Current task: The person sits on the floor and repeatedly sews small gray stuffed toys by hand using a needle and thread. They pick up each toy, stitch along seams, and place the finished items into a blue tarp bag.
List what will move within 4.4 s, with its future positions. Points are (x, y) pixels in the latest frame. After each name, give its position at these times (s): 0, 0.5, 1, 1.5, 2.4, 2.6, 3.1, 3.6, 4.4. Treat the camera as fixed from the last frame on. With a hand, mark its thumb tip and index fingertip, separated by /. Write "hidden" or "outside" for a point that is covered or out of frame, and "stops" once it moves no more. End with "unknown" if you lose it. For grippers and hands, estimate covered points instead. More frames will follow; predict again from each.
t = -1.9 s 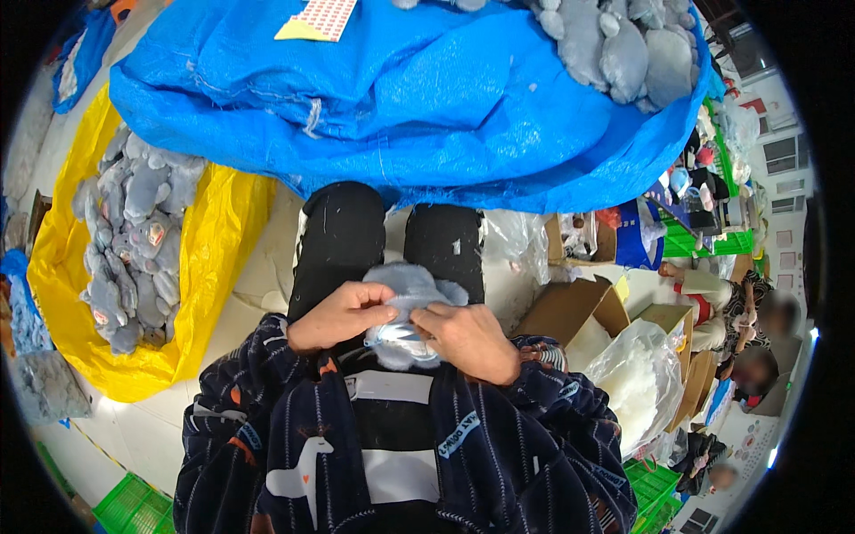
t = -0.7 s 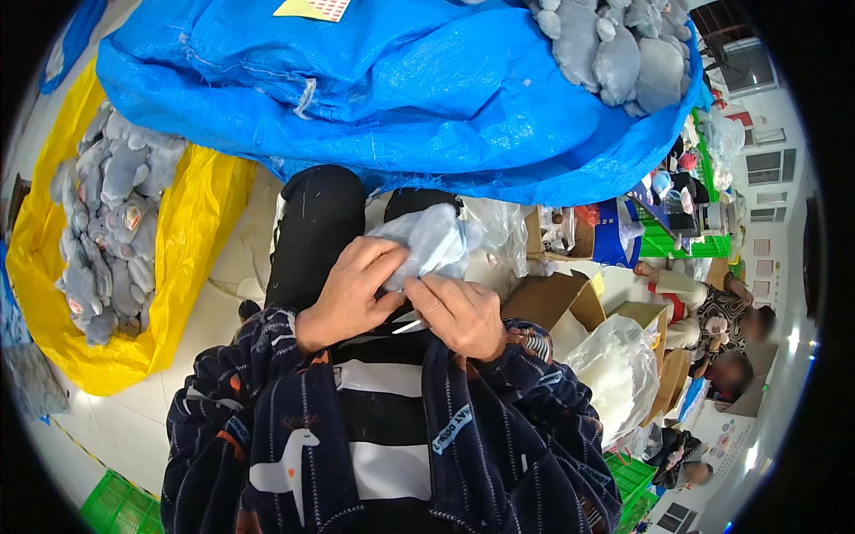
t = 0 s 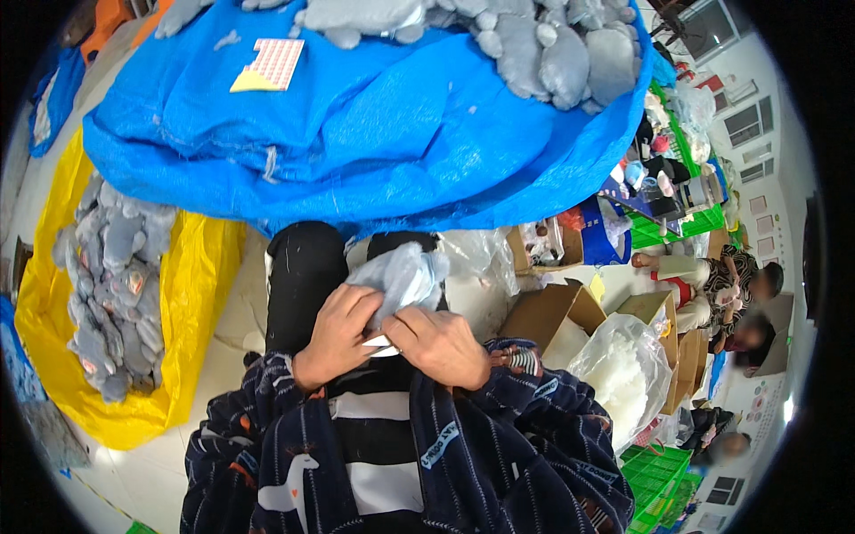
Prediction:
gray plush toy: (401, 282) (411, 266) (406, 265) (402, 268) (373, 303) stops
small thread snips: (382, 346) (416, 320) (433, 312) (422, 322) hidden hidden (420, 302) (401, 299) hidden
left hand: (392, 335)/(382, 299) (409, 305)/(406, 278) (399, 308)/(397, 282) (398, 314)/(398, 288) (345, 302)/(355, 279) (342, 292)/(346, 259) (363, 281)/(363, 266) (367, 284)/(367, 267) (357, 269)/(364, 266)
right hand: (400, 340)/(392, 323) (420, 318)/(422, 291) (436, 300)/(428, 285) (442, 309)/(435, 298) (371, 257)/(379, 249) (405, 270)/(406, 258) (423, 312)/(419, 280) (408, 311)/(400, 279) (461, 249)/(456, 271)

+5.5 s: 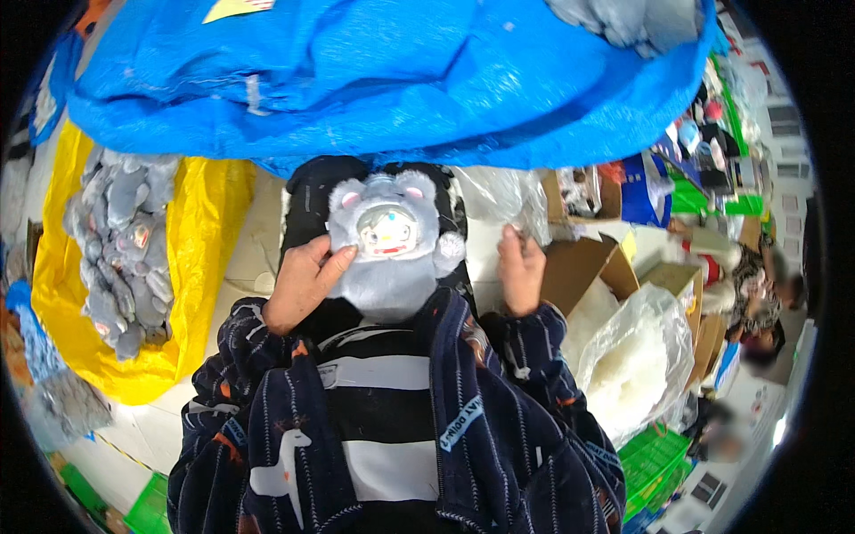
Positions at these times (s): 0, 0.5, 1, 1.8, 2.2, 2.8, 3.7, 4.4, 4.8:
gray plush toy: (387, 247) (378, 229) (373, 224) (385, 222) (408, 215) (397, 272) (221, 251) hidden hidden
gray plush toy: hidden hidden hidden hidden hidden outside outside outside (379, 247)
small thread snips: hidden hidden hidden (416, 283) (480, 267) hidden hidden hidden (437, 301)
left hand: (355, 256)/(343, 252) (317, 246)/(322, 244) (353, 272)/(343, 228) (394, 262)/(388, 243) (416, 257)/(406, 214) (395, 275)/(394, 223) (166, 238)/(167, 231) (242, 177)/(209, 136) (379, 294)/(363, 219)
right hand: (508, 228)/(497, 250) (436, 227)/(435, 234) (400, 239)/(401, 259) (421, 289)/(423, 267) (458, 264)/(463, 262) (466, 249)/(474, 237) (416, 97)/(422, 99) outside (391, 313)/(396, 292)

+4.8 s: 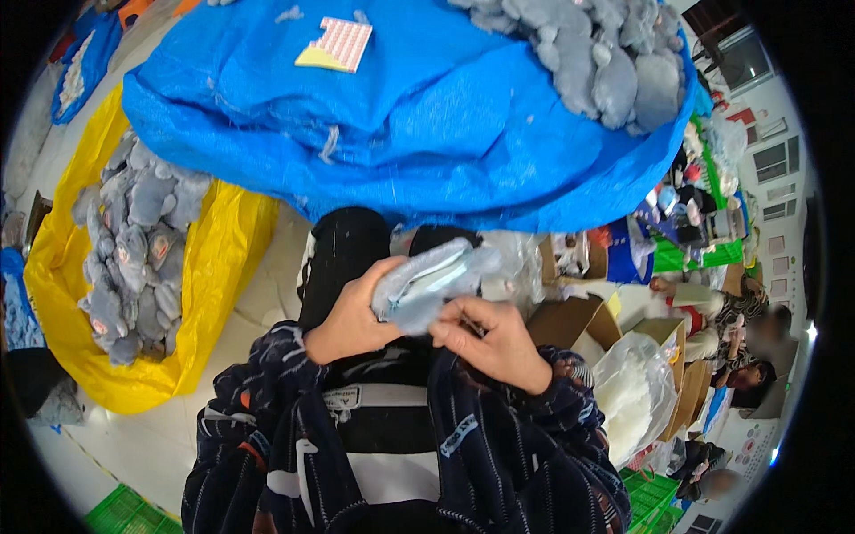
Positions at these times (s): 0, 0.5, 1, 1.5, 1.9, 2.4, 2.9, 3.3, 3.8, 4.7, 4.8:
gray plush toy: (430, 283) (421, 324) (429, 298) (423, 300) (414, 298) (404, 294) (407, 283) (405, 282) (402, 284) (378, 294) (369, 320)
small thread snips: (470, 327) (441, 352) hidden hidden hidden hidden hidden (383, 299) (485, 297) (437, 347) (435, 342)
left hand: (417, 325)/(409, 263) (398, 350)/(404, 307) (400, 336)/(407, 294) (414, 329)/(416, 298) (400, 326)/(402, 303) (380, 292)/(387, 255) (352, 267)/(359, 251) (355, 303)/(362, 295) (362, 341)/(359, 333) (355, 331)/(359, 296) (344, 342)/(350, 314)
right hand: (435, 335)/(436, 320) (437, 356)/(423, 331) (417, 344)/(403, 324) (443, 288)/(445, 276) (425, 279)/(432, 270) (441, 268)/(442, 259) (465, 251)/(468, 238) (388, 314)/(385, 283) (463, 293)/(478, 275) (421, 342)/(414, 315) (413, 346)/(405, 320)

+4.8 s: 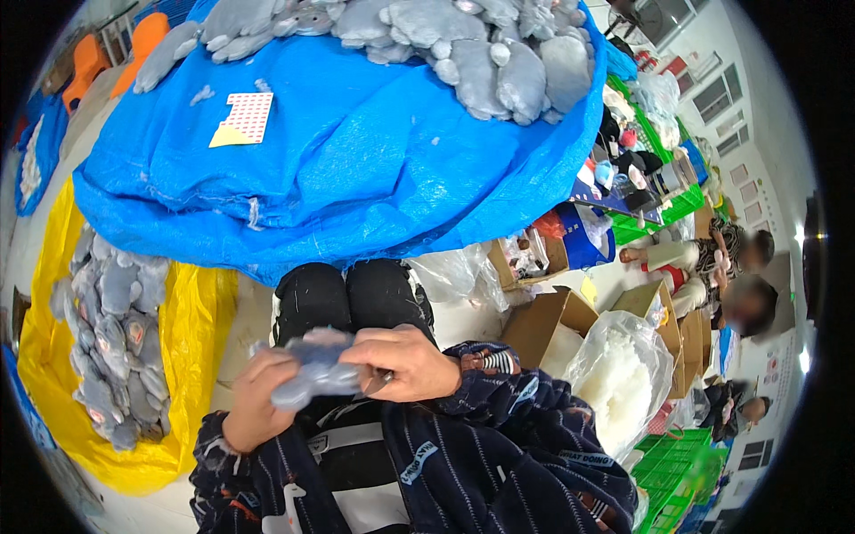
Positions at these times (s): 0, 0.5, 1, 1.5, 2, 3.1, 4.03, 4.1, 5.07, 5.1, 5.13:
gray plush toy: (521, 80) (521, 80) (535, 72) (419, 268) (345, 336) (352, 335) (359, 336) stops
small thread snips: (379, 379) (409, 368) (434, 357) (455, 347) (447, 335) (380, 320) (385, 315) stops
left hand: (302, 394)/(300, 367) (114, 365)/(94, 346) (339, 338)/(341, 319) (318, 299)/(323, 262) (328, 336)/(318, 297) (337, 297)/(348, 301) (346, 300)/(353, 303) stops
right hand: (361, 387)/(344, 364) (515, 118)/(526, 109) (525, 102)/(531, 92) (424, 357)/(435, 351) (428, 350)/(420, 339) (388, 335)/(376, 301) (391, 328)/(379, 300) stops

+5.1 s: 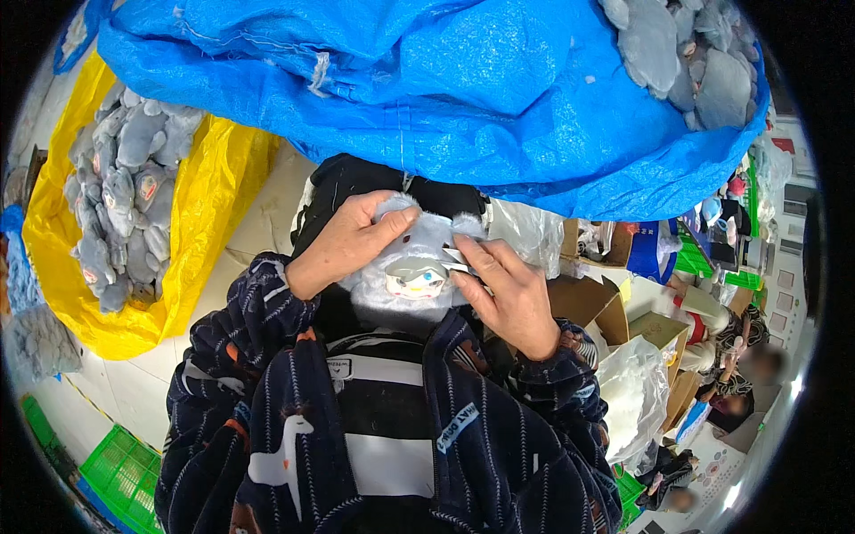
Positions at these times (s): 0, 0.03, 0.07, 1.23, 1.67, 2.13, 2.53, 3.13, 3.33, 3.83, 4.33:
gray plush toy: (410, 267) (410, 267) (411, 267) (409, 268) (403, 271) (413, 254) (411, 252) (413, 253) (408, 251) (400, 253) (403, 257)
small thread snips: (457, 260) (457, 260) (456, 259) (430, 239) (440, 262) (536, 249) (490, 252) (395, 259) (385, 262) (383, 259) hidden
left hand: (413, 214)/(418, 222) (413, 214)/(418, 222) (414, 214)/(418, 222) (416, 219)/(421, 220) (414, 215)/(416, 226) (351, 201)/(366, 188) (361, 273)/(362, 256) (355, 258)/(370, 253) (368, 266)/(379, 257) (373, 274)/(374, 278) (379, 282)/(368, 288)
right hand: (457, 278)/(460, 239) (456, 277)/(459, 238) (456, 278)/(459, 238) (430, 256)/(429, 218) (427, 255)/(433, 240) (517, 242)/(512, 259) (429, 295)/(440, 250) (399, 275)/(399, 238) (390, 276)/(387, 240) (398, 276)/(385, 238) (396, 256)/(393, 211)

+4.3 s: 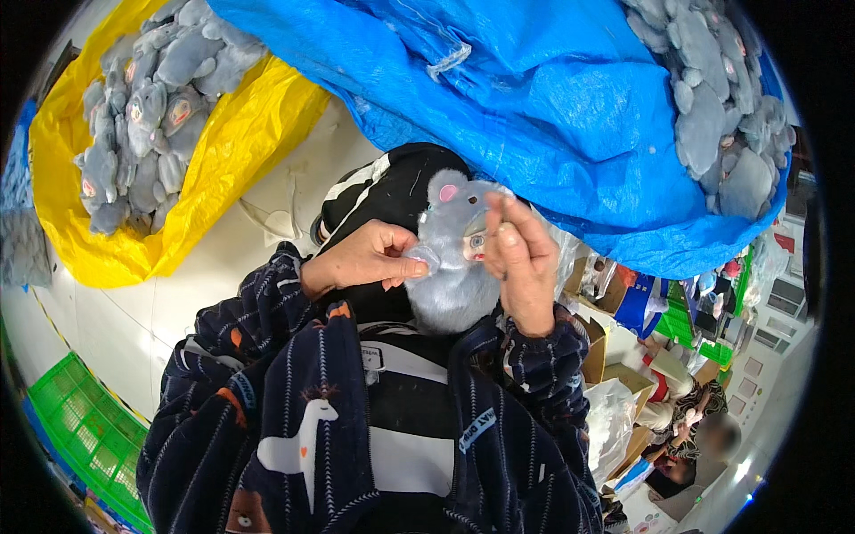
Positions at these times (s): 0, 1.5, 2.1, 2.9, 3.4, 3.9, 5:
gray plush toy: (457, 254) (451, 241) (449, 241) (444, 241) (448, 239) (445, 239) (458, 244)
small thread snips: hidden (515, 268) (515, 263) (495, 263) (513, 268) (514, 266) (534, 273)
left hand: (426, 272)/(411, 275) (475, 278)/(496, 258) (473, 281)/(490, 264) (468, 283)/(486, 272) (475, 279)/(492, 263) (475, 279)/(493, 261) (402, 310)/(398, 302)
right hand: (465, 251)/(469, 209) (512, 277)/(523, 260) (510, 273)/(525, 253) (496, 266)/(503, 250) (505, 262)/(515, 246) (503, 258)/(516, 247) (520, 256)/(523, 257)

